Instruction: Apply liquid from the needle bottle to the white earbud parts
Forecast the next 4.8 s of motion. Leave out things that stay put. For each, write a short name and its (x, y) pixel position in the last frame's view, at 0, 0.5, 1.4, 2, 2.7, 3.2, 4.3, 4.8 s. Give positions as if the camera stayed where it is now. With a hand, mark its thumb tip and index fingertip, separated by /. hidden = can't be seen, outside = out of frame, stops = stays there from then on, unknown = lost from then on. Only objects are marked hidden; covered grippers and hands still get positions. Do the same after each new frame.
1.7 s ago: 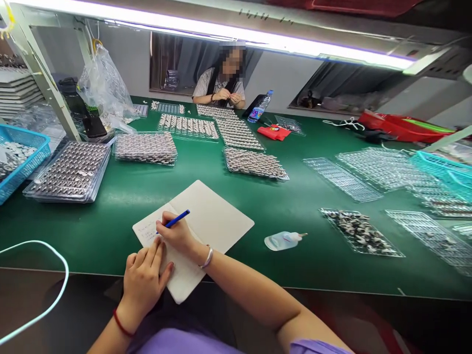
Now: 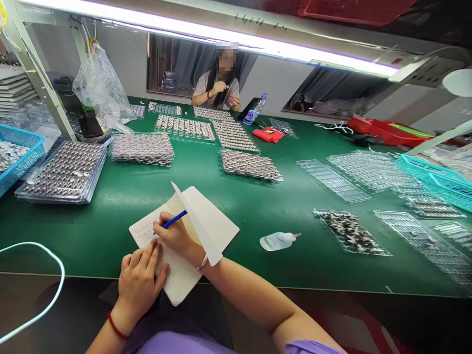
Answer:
left hand: (164, 262)/(160, 244) (164, 262)/(160, 244) (155, 262)/(160, 244) stops

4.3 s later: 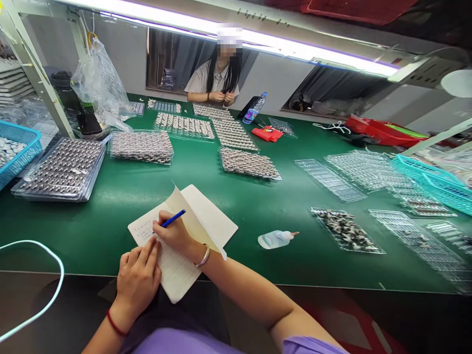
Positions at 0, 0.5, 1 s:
left hand: (153, 261)/(159, 243) (153, 262)/(159, 244) (152, 269)/(156, 252)
right hand: (156, 223)/(165, 229) (156, 222)/(165, 227) (145, 229)/(156, 234)

